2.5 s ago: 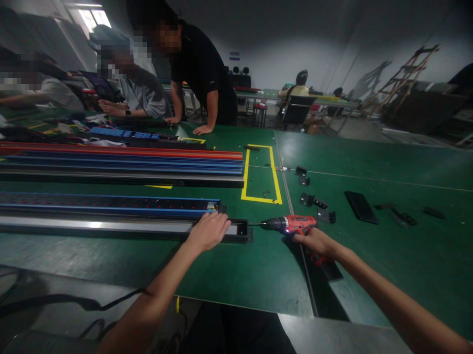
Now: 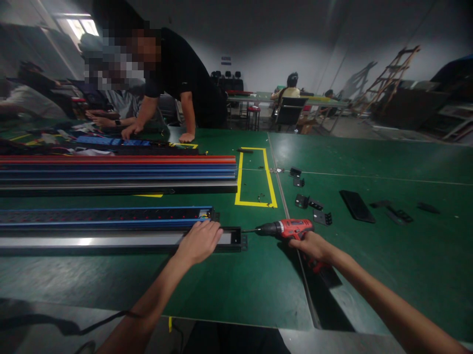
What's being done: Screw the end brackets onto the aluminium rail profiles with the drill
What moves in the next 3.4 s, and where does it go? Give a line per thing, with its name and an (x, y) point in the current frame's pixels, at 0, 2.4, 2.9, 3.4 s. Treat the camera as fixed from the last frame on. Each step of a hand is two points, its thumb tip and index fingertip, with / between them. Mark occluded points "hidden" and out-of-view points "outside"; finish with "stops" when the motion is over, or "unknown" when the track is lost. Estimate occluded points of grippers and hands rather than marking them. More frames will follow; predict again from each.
red cordless drill: (297, 231) (321, 242) hidden hidden
black and silver aluminium rail with end bracket: (118, 243) (65, 248) stops
right hand: (291, 243)/(299, 247) (314, 250)/(322, 260) unknown

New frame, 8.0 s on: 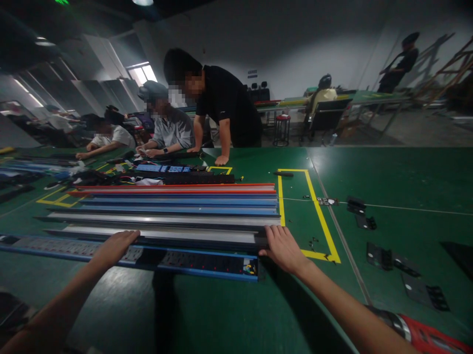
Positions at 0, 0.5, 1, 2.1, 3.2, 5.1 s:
black and silver aluminium rail: (157, 220) (157, 220) (157, 220) (158, 217) (160, 217) (69, 279)
right hand: (260, 250)/(265, 228) (259, 248)/(264, 228) (258, 250)/(262, 230) (265, 224)/(266, 225) (264, 225)/(263, 226) (292, 265)/(290, 265)

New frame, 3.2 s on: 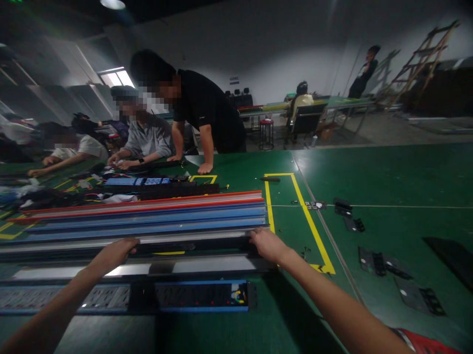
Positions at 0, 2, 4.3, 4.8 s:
black and silver aluminium rail: (126, 246) outside outside outside
left hand: (132, 250)/(139, 245) (42, 304)/(77, 280) unknown
right hand: (252, 240)/(251, 240) (284, 295)/(282, 292) (284, 349)/(280, 345) (278, 324)/(277, 322)

